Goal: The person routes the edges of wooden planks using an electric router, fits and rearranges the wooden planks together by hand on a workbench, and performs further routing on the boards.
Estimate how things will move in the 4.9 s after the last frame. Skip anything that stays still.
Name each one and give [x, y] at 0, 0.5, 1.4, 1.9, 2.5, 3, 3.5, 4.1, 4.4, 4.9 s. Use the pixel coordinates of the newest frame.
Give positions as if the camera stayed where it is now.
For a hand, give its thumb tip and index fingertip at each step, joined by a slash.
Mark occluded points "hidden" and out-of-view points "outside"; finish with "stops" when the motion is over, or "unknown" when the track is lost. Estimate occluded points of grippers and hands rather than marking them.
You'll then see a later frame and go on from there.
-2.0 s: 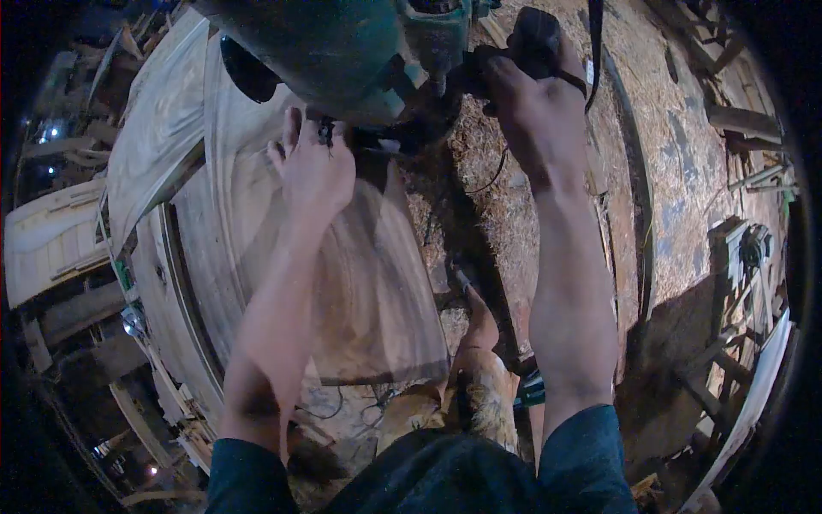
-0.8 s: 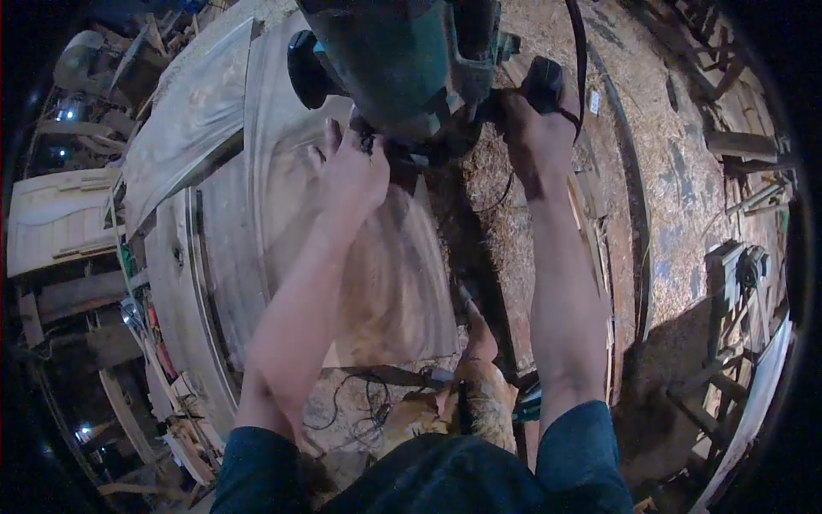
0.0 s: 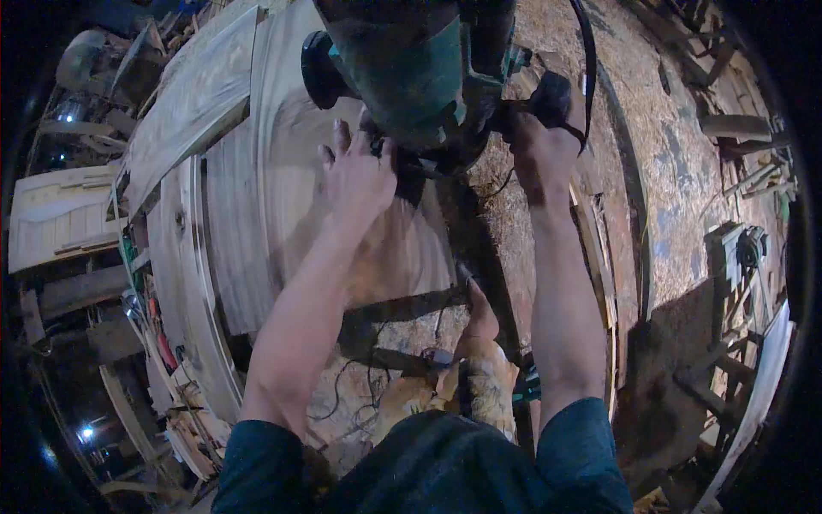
green electric router: [414, 77] [455, 122] [470, 155] [478, 177] [483, 264] [487, 290] [491, 288] [493, 293] [486, 275] [471, 226]
left hand: [387, 148]/[373, 128] [397, 211]/[397, 187] unknown
right hand: [511, 110]/[534, 95] [533, 183]/[555, 157] [552, 215]/[560, 223] [560, 242]/[574, 247] [547, 306]/[545, 312] [536, 330]/[538, 325] [549, 348]/[555, 339] [549, 332]/[549, 332] [545, 312]/[549, 312] [551, 268]/[560, 274]

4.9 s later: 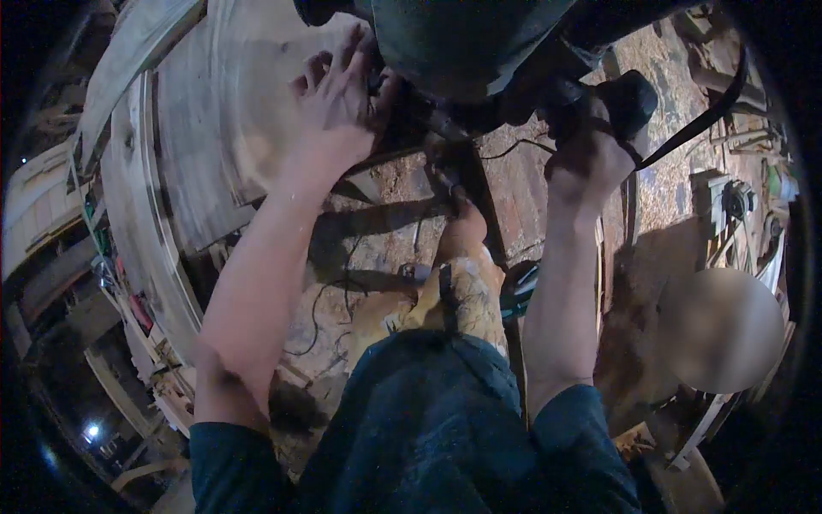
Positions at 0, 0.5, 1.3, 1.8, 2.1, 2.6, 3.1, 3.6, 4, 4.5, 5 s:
green electric router: [475, 45] outside outside outside outside outside outside outside outside hidden hidden
left hand: [391, 81]/[369, 36] [370, 33]/outside outside outside outside outside outside outside outside outside outside
right hand: [580, 93]/[592, 101] [541, 8]/[553, 13] outside outside outside outside outside outside unknown

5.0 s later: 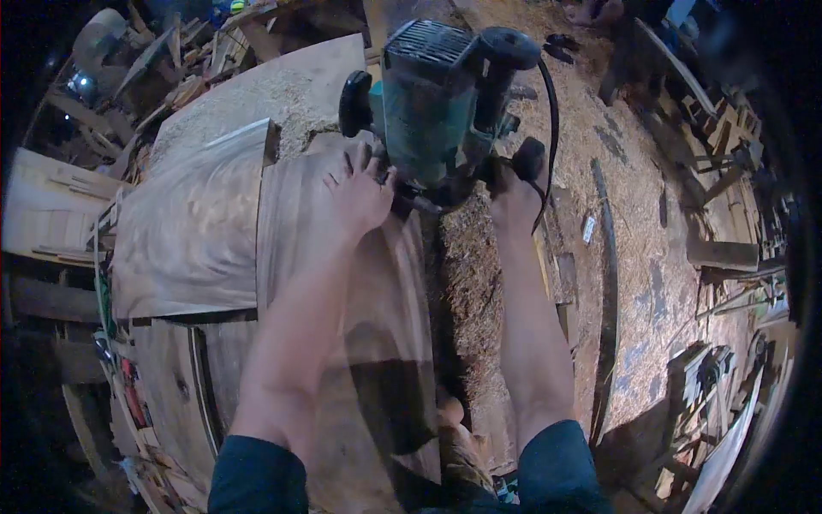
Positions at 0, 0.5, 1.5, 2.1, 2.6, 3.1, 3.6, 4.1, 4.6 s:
green electric router: [430, 116] [417, 94] [407, 84] [409, 81] [407, 104] [413, 148] [421, 199] [428, 278] [430, 266]
left hand: [392, 176]/[375, 154] [389, 153]/[366, 141] [385, 145]/[361, 148] [385, 149]/[360, 147] [388, 170]/[364, 160] [390, 214]/[367, 204] [394, 266]/[370, 237] [399, 345]/[379, 312] [395, 333]/[377, 301]
right hand: [495, 165]/[494, 173] [483, 140]/[481, 140] [481, 101]/[488, 104] [484, 109]/[492, 105] [487, 139]/[492, 144] [493, 195]/[503, 179] [506, 243]/[496, 262] [508, 325]/[503, 321] [512, 326]/[517, 307]

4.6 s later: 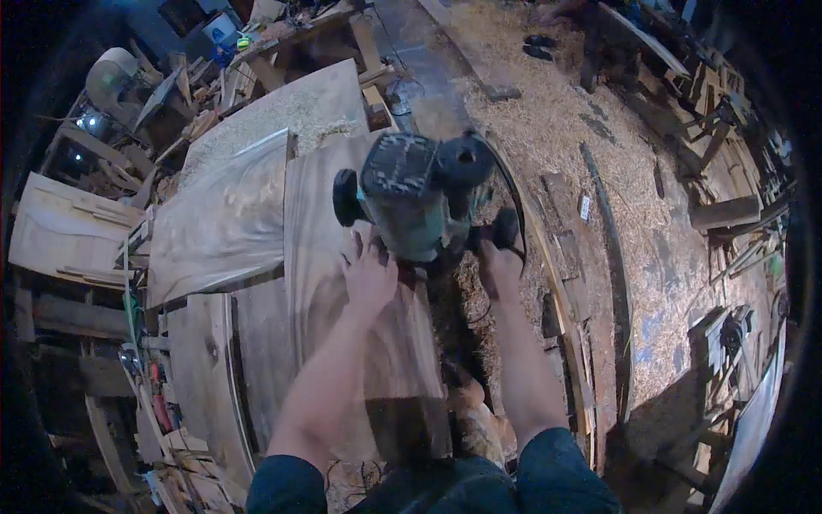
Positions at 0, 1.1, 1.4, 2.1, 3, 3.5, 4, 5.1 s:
green electric router: [411, 200] [395, 101] [393, 97] [393, 94] [384, 115] [410, 203] [446, 322] [485, 438]
left hand: [391, 258]/[376, 237] [374, 134]/[358, 136] [374, 132]/[360, 138] [375, 131]/[361, 139] [381, 162]/[362, 160] [395, 266]/[378, 246] [409, 368]/[393, 342] [421, 452]/[414, 432]
right hand: [482, 239]/[487, 229] [441, 95]/[444, 95] [437, 87]/[439, 90] [437, 92]/[442, 93] [449, 135]/[455, 127] [484, 241]/[488, 234] [511, 379]/[513, 383] [510, 491]/[526, 478]

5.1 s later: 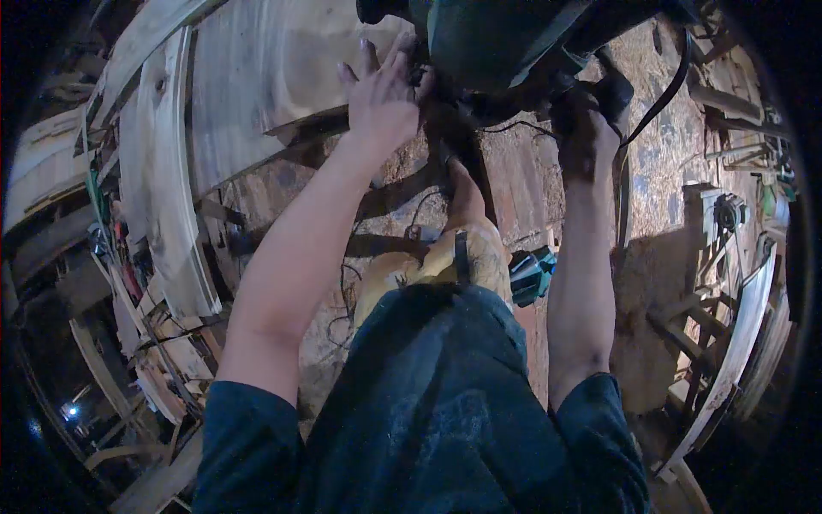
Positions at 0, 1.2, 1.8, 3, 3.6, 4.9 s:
green electric router: [507, 45] [553, 53] [564, 86] [487, 34] stops
wide wooden plank with swirling grain: [327, 32] [327, 32] [327, 32] [327, 32] outside [280, 13]
narrow wooden plank with dark knot: [164, 167] [164, 167] [164, 167] [164, 167] [164, 167] [177, 207]
left hand: [417, 87]/[406, 51] [426, 119]/[392, 53] outside outside [332, 133]/[297, 104] [219, 326]/[232, 316]
right hand: [572, 92]/[586, 70] [603, 122]/[615, 111] [574, 122]/[569, 123] [494, 53]/[499, 60] [435, 55]/[450, 70] [303, 147]/[250, 146]

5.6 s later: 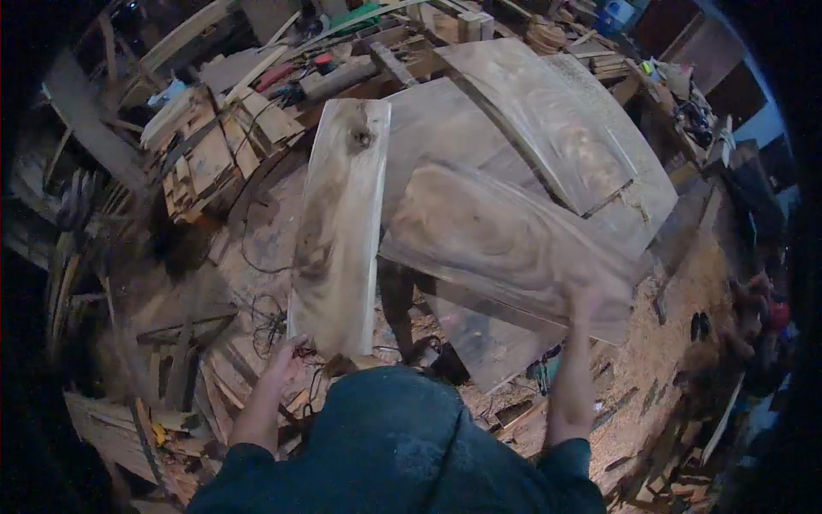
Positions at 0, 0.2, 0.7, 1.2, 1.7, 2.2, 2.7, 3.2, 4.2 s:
wide wooden plank with swirling grain: [520, 251] [520, 247] [492, 258] [489, 226] [504, 251] stops
narrow wooden plank with dark knot: [340, 225] [338, 229] [320, 209] [379, 238] [381, 253] [423, 304] [436, 325] [446, 342] [458, 368]
left hand: [303, 336]/[305, 331] [317, 340]/[317, 333] [311, 314]/[313, 306] [420, 346]/[414, 341] [406, 298]/[412, 299] [410, 376]/[404, 377] [510, 383]/[536, 382] [503, 365]/[525, 364] [510, 375]/[523, 367]
right hand: [564, 272]/[583, 264] [610, 310]/[632, 315] [565, 365]/[591, 382] [513, 355]/[547, 368] [496, 378]/[527, 384] [482, 401]/[496, 397] [485, 411]/[499, 402] [476, 410]/[497, 400] [489, 408]/[497, 394]

